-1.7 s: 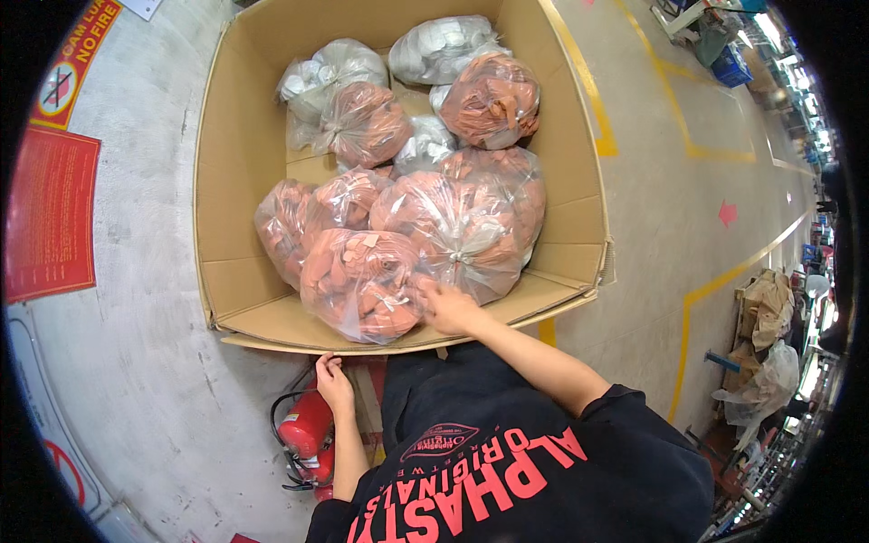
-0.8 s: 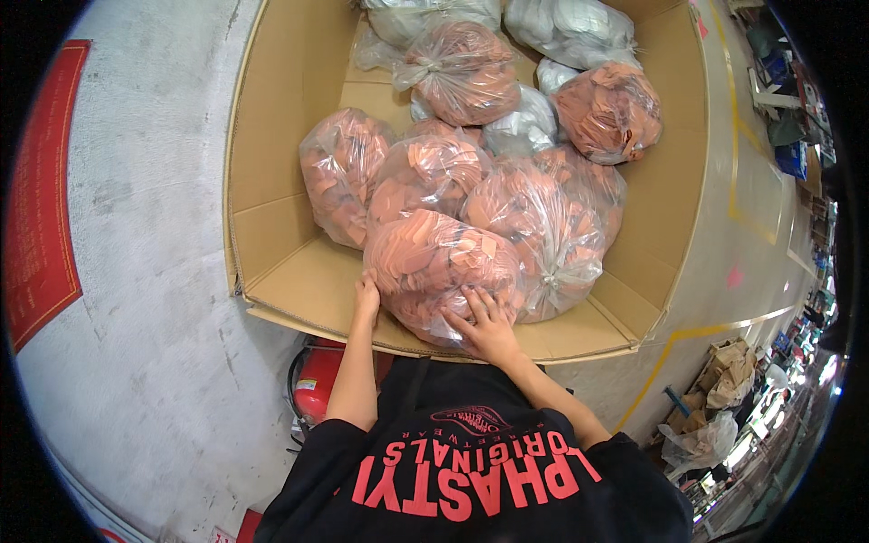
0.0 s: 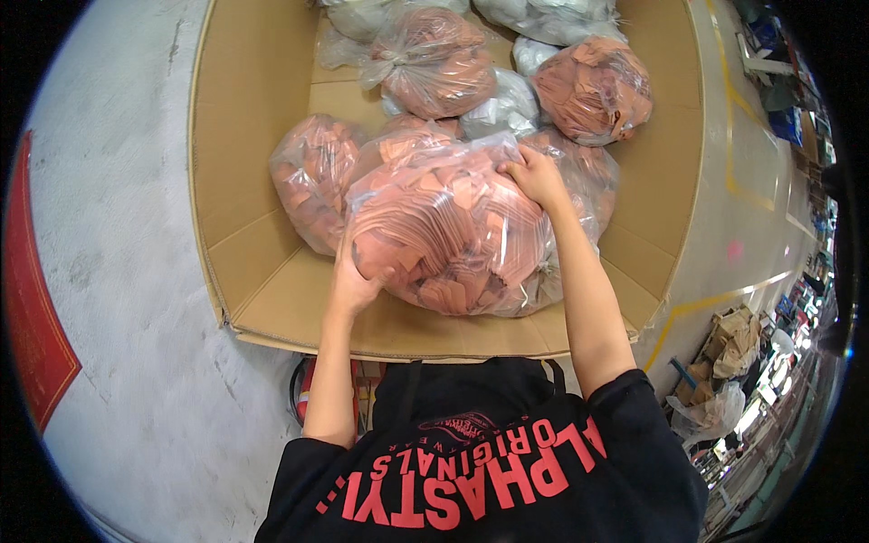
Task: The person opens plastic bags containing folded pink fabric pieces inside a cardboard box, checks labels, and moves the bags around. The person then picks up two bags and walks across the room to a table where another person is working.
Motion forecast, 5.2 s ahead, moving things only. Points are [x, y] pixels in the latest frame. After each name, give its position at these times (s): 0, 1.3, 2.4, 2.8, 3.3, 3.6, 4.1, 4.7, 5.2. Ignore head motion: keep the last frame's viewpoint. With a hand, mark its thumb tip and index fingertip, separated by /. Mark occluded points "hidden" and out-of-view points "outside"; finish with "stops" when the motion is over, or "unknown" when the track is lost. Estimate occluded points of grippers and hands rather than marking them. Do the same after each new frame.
medium clear bag of pink fabric pieces: [445, 228] [439, 206] [426, 185] [419, 182] [332, 180] [319, 178] [308, 114] [319, 75] [319, 75]
large bag of pink fabric with blue label: [403, 144] [403, 144] [403, 144] [403, 144] [403, 144] [403, 144] [403, 144] [404, 199] [404, 196]
large knotted bag of pink fabric: [550, 251] [550, 251] [550, 251] [550, 251] [550, 251] [550, 251] [519, 224] stops
left hand: [392, 261]/[354, 216] [356, 247]/[354, 237] [392, 232]/[363, 203] [367, 230]/[346, 205] [318, 227]/[313, 221] [315, 227]/[314, 224] [274, 166]/[285, 170] [422, 207]/[374, 163] [413, 191]/[366, 152]
right hand: [496, 167]/[504, 149] [548, 205]/[526, 197] [495, 205]/[495, 169] [500, 196]/[521, 174] [353, 281]/[339, 224] [337, 273]/[319, 221] [484, 263]/[498, 197] [483, 246]/[497, 185] [491, 215]/[501, 172]

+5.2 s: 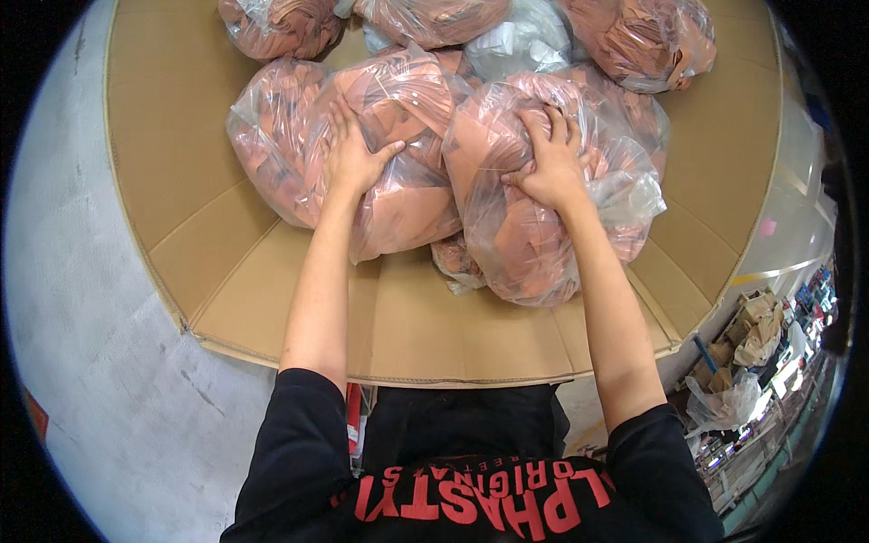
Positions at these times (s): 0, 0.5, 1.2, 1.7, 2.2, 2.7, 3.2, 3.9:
large bag of pink fabric with blue label: [390, 152] [438, 169] [420, 152] [416, 156] [454, 154] stops
large knotted bag of pink fabric: [547, 187] [601, 218] [606, 183] stops
small bag with white paper label: [458, 262] [458, 262] [458, 262] [470, 269] [457, 269] [463, 269] [466, 272] [478, 241]
left hand: [401, 145]/[335, 98] [356, 145]/[331, 123] [317, 120]/[306, 124] [340, 129]/[322, 127] [441, 270]/[423, 225] [413, 261]/[444, 222] [451, 255]/[436, 213] [428, 234]/[470, 218]
right hand: [509, 178]/[523, 118] [649, 230]/[654, 212] [509, 289]/[504, 271] [505, 290]/[517, 288] [507, 319]/[539, 311] [497, 322]/[483, 296] [482, 341]/[470, 319] [545, 232]/[543, 209]

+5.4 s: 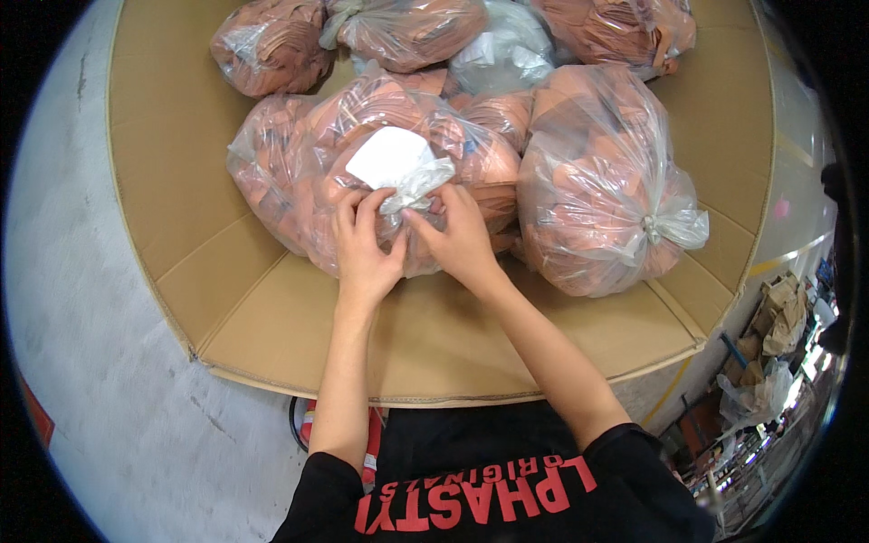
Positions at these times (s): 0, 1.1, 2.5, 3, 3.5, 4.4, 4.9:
small bag with white paper label: [391, 183] [388, 198] [413, 206] [416, 212] [422, 200] [422, 177] [422, 197]
left hand: [401, 228]/[388, 192] [356, 260]/[340, 248] [300, 256]/[306, 248] [398, 256]/[413, 231] [415, 222]/[424, 186] [359, 190]/[356, 172] [378, 224]/[363, 214]
right hand: [413, 212]/[428, 200] [406, 272]/[393, 238] [582, 249]/[552, 268] [468, 255]/[466, 242] [461, 237]/[452, 228] [505, 170]/[499, 152] [462, 237]/[463, 229]

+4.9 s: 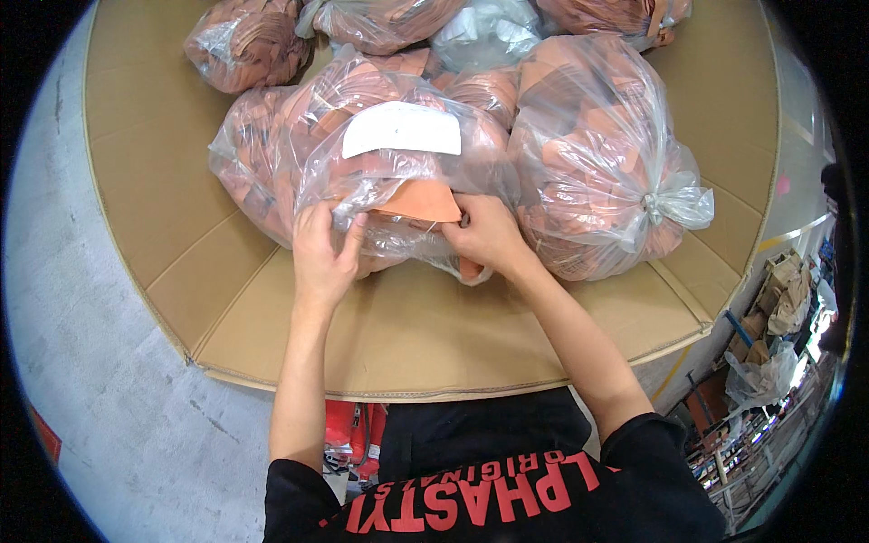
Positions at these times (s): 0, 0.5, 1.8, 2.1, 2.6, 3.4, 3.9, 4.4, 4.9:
small bag with white paper label: [405, 183] [401, 192] [406, 185] [396, 187] [421, 200] [438, 200] [429, 221] [445, 221] [450, 221]
banded bundles of pink fabric pieces: hidden hidden hidden hidden hidden hidden [601, 262] [641, 212] [643, 214]
left hand: [359, 215]/[343, 205] [313, 162]/[316, 159] [342, 175]/[355, 154] [317, 168]/[330, 144] [309, 227]/[309, 197] [390, 248]/[385, 212] [330, 247]/[314, 220] [337, 238]/[326, 210] [345, 239]/[330, 207]
right hand: [450, 223]/[452, 214] [411, 242]/[439, 220] [395, 204]/[400, 193] [386, 208]/[403, 167] [484, 265]/[471, 204] [392, 183]/[395, 172] [628, 267]/[619, 192] [634, 206]/[644, 196] [659, 171]/[677, 165]

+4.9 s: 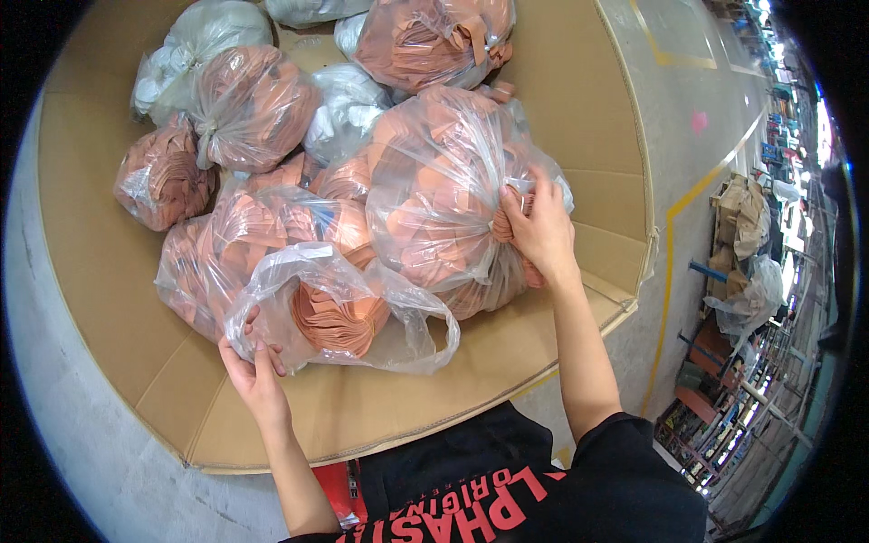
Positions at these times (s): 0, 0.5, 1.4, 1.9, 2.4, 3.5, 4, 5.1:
large bag of pink fabric with blue label: [272, 238] [272, 238] [272, 238] [272, 238] [272, 238] [272, 238] [272, 238] [292, 270]
small bag with white paper label: [333, 307] [335, 309] [337, 310] [329, 309] [333, 302] [336, 307] [330, 296] [147, 245]
banded bundles of pink fabric pieces: [515, 233] [506, 223] [506, 223] [506, 223] [506, 223] [506, 223] [506, 223] [492, 225]
left hand: [259, 342]/[242, 320] [270, 340]/[256, 323] [343, 389]/[326, 370] [365, 393]/[340, 368] [342, 368]/[328, 343] [213, 316]/[224, 317] [301, 337]/[299, 326] [332, 233]/[309, 227]
right hand: [505, 193]/[530, 176] [456, 231]/[463, 216] [358, 379]/[330, 339] [342, 405]/[316, 386] [335, 394]/[326, 387] [368, 361]/[376, 358] [402, 301]/[407, 265] [476, 264]/[483, 215]

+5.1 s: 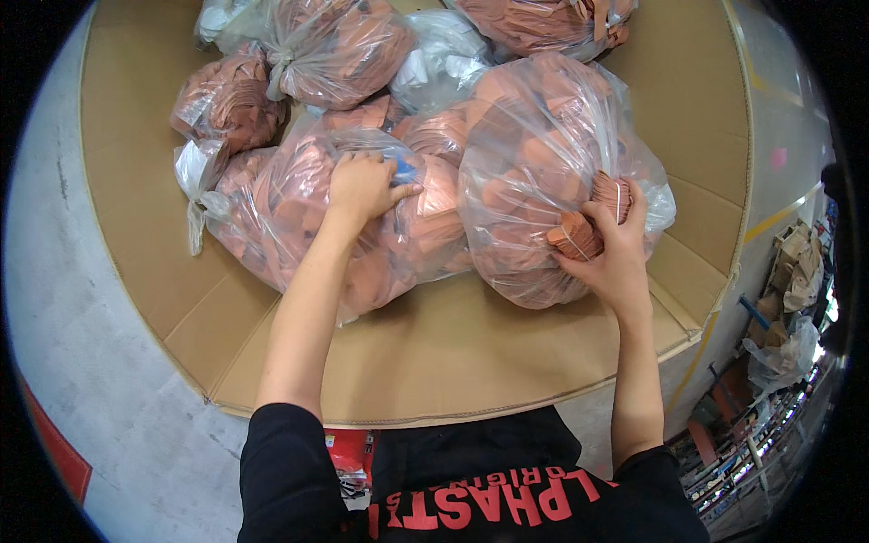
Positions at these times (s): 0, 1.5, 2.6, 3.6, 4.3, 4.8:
large bag of pink fabric with blue label: [360, 217] [287, 310] [300, 318] [318, 265] [337, 250] [351, 242]
large knotted bag of pink fabric: [557, 179] [548, 177] [574, 178] [557, 178] [547, 178] [550, 175]
banded bundles of pink fabric pieces: [592, 217] [620, 173] [655, 176] [631, 166] [617, 162] [610, 164]
left hand: [414, 187]/[388, 176] [243, 331]/[242, 323] [258, 327]/[258, 317] [369, 311]/[344, 266] [258, 274]/[244, 254] [257, 210]/[253, 206]
right hand: [567, 255]/[588, 206] [668, 167]/[625, 158] [663, 164]/[620, 153] [657, 149]/[628, 155] [654, 148]/[615, 149] [657, 155]/[614, 148]

